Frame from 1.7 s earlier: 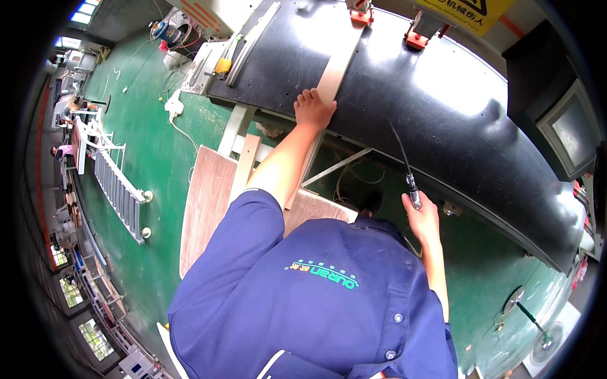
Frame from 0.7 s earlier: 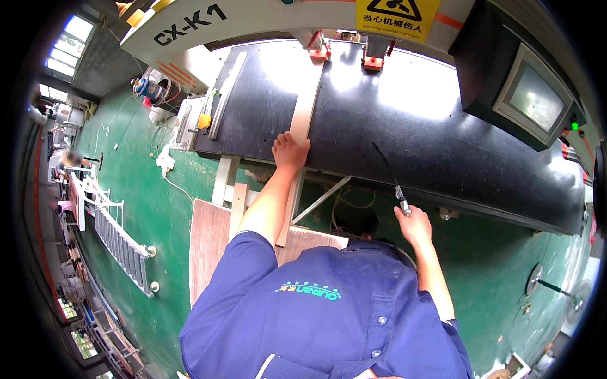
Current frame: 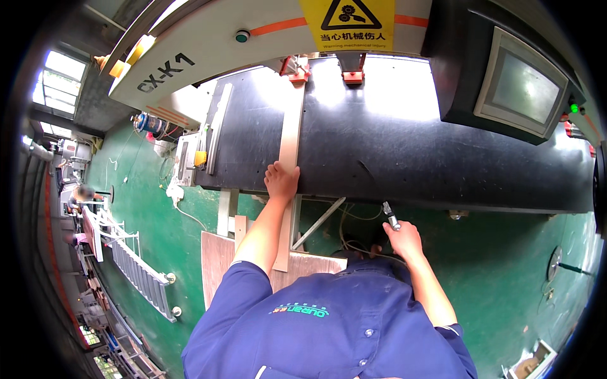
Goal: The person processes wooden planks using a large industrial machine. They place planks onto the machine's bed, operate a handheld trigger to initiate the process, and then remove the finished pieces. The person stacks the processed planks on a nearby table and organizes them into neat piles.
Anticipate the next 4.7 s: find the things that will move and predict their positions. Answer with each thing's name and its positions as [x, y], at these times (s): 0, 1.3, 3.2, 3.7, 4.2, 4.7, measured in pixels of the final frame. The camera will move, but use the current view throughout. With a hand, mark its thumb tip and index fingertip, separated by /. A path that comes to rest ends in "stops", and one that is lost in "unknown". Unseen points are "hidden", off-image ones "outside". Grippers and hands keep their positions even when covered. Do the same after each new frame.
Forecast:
air blow gun with long black nozzle: [388, 212] [382, 182] [342, 224] [344, 248] [310, 311] [295, 341]
narrow light wooden plank: [288, 156] [301, 183] [294, 275] [294, 287] [300, 287] [294, 296]
left hand: [297, 170]/[279, 165] [305, 202]/[285, 194] [298, 311]/[280, 306] [300, 356]/[280, 355] [300, 363]/[283, 361] [299, 362]/[282, 360]
right hand: [385, 225]/[390, 234] [377, 193]/[386, 208] [348, 239]/[361, 237] [352, 260]/[363, 257] [320, 315]/[326, 304] [302, 341]/[299, 330]

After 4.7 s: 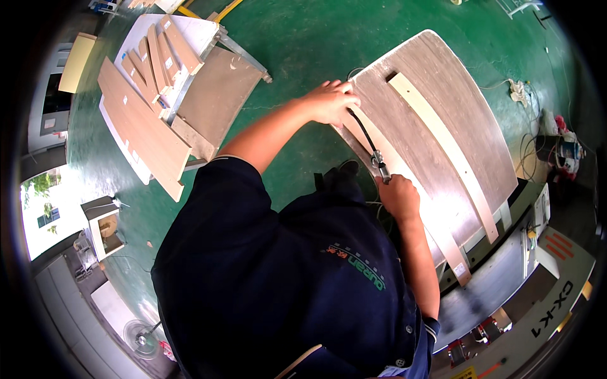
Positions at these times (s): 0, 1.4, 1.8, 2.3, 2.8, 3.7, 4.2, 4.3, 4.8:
air blow gun with long black nozzle: [379, 163] [390, 181] [397, 180] [407, 236] [405, 263] [413, 286] [417, 294] [417, 293] [413, 298]
narrow light wooden plank: [403, 171] [405, 177] [408, 181] [415, 203] stops
narrow light wooden plank: [452, 148] [452, 148] [452, 148] [452, 148] [443, 154] [421, 178] [413, 186] [414, 187] [417, 182]
left hand: [338, 124]/[357, 105] [343, 103]/[345, 88] [350, 107]/[351, 94] [409, 120]/[426, 95] [424, 133]/[437, 118] [404, 157]/[414, 143] [397, 183]/[420, 160] [400, 194]/[426, 168] [407, 203]/[428, 186]
right hand: [377, 179]/[391, 186] [383, 192]/[394, 200] [389, 189]/[399, 199] [397, 241]/[396, 252] [397, 264]/[387, 273] [403, 282]/[391, 288] [408, 290]/[398, 296] [407, 290]/[397, 297] [401, 297]/[395, 305]

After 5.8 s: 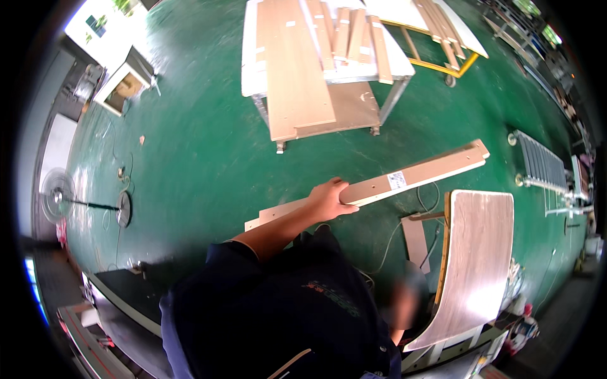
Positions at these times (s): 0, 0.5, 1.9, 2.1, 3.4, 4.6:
air blow gun with long black nozzle: [420, 281] [421, 211] hidden hidden hidden [410, 177]
narrow light wooden plank: [365, 199] [327, 189] [327, 66] [327, 60] [332, 47] [327, 59]
narrow light wooden plank: [365, 189] [324, 181] [321, 48] [320, 45] [322, 32] [325, 44]
left hand: [355, 209]/[348, 188] [317, 205]/[302, 192] [325, 53]/[311, 59] [326, 50]/[311, 54] [330, 38]/[315, 40] [271, 61]/[268, 70]
right hand: [403, 278]/[399, 288] [407, 226]/[409, 227] [416, 202]/[416, 202] [417, 195]/[418, 194] [410, 173]/[410, 172] [405, 189]/[405, 186]

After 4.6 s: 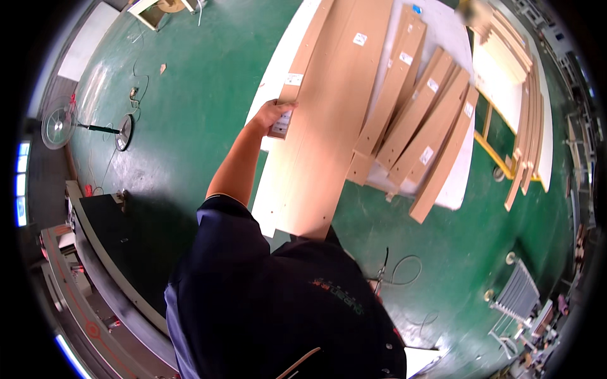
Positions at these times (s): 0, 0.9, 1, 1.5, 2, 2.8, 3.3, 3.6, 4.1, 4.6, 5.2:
air blow gun with long black nozzle: [380, 277] [357, 303] [353, 308] [339, 316] [321, 334] [312, 337] [309, 355] [310, 363] outside [232, 371] [245, 370]
narrow wooden plank with two white labels: [305, 52] [303, 149] [295, 166] [278, 191] [285, 193] [306, 201] [306, 199] [313, 230] [373, 360] outside outside
left hand: [298, 104]/[293, 106] [302, 199]/[310, 188] [293, 214]/[302, 202] [285, 243]/[288, 237] [287, 255]/[289, 247] [286, 234]/[286, 220] [298, 193]/[317, 193] [304, 221]/[325, 227] [356, 358]/[370, 358] outside outside
right hand: [368, 286]/[371, 280] [351, 316]/[353, 312] [347, 320]/[348, 318] [330, 322]/[328, 327] [303, 338]/[301, 342] [291, 340]/[288, 343] [285, 349]/[293, 348] [291, 356]/[298, 355] outside [231, 370]/[229, 364] [245, 370]/[241, 363]

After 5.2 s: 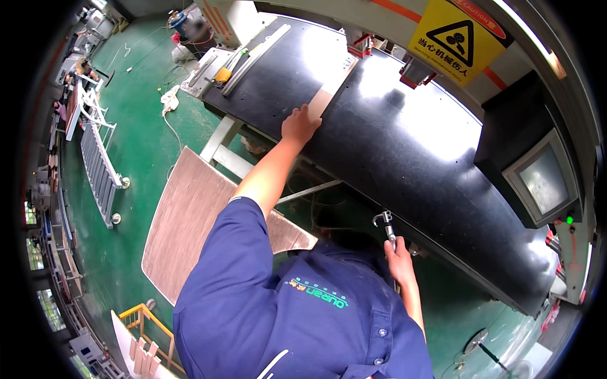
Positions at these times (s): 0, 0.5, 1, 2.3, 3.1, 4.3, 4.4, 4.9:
air blow gun with long black nozzle: [389, 227] [390, 221] [391, 217] [399, 203] [397, 202] [399, 199] stops
left hand: [320, 120]/[304, 114] [332, 103]/[315, 97] [309, 130]/[298, 110] [311, 125]/[302, 108] [313, 126]/[306, 109] [349, 28]/outside [339, 45]/[329, 15] [313, 130]/[308, 108]
right hand: [386, 242]/[390, 246] [388, 234]/[393, 237] [392, 228]/[396, 231] [400, 215]/[403, 219] [398, 215]/[402, 217] [400, 213]/[403, 214] stops

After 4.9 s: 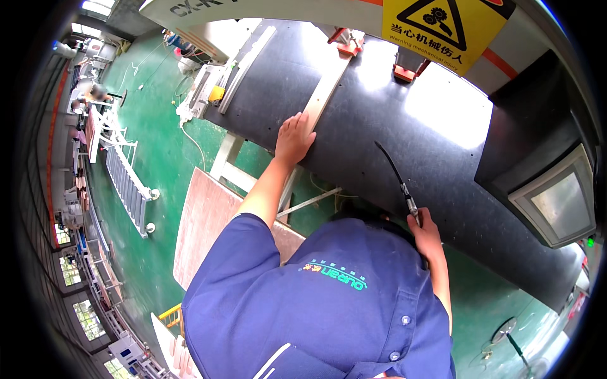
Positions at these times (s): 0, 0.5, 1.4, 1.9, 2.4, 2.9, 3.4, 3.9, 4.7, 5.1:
air blow gun with long black nozzle: [410, 202] [415, 197] [413, 190] [414, 194] [393, 216] [400, 233] [402, 230] [406, 234] [377, 244] [360, 272]
narrow wooden plank with two white labels: [303, 133] [305, 127] [299, 132] [302, 131] [305, 150] [303, 175] [304, 176] [299, 179] [267, 279] [283, 315]
left hand: [314, 134]/[305, 112] [312, 133]/[305, 112] [312, 134]/[305, 113] [312, 135]/[304, 113] [299, 156]/[294, 137] [307, 171]/[300, 153] [308, 172]/[302, 153] [307, 173]/[296, 154] [278, 262]/[264, 255] [286, 311]/[279, 313]
right hand: [410, 216]/[416, 215] [414, 211]/[419, 216] [414, 206]/[418, 212] [412, 208]/[417, 215] [392, 230]/[399, 234] [397, 246]/[401, 249] [399, 245]/[403, 248] [400, 248]/[404, 253] [378, 255]/[384, 258] [364, 280]/[372, 280]

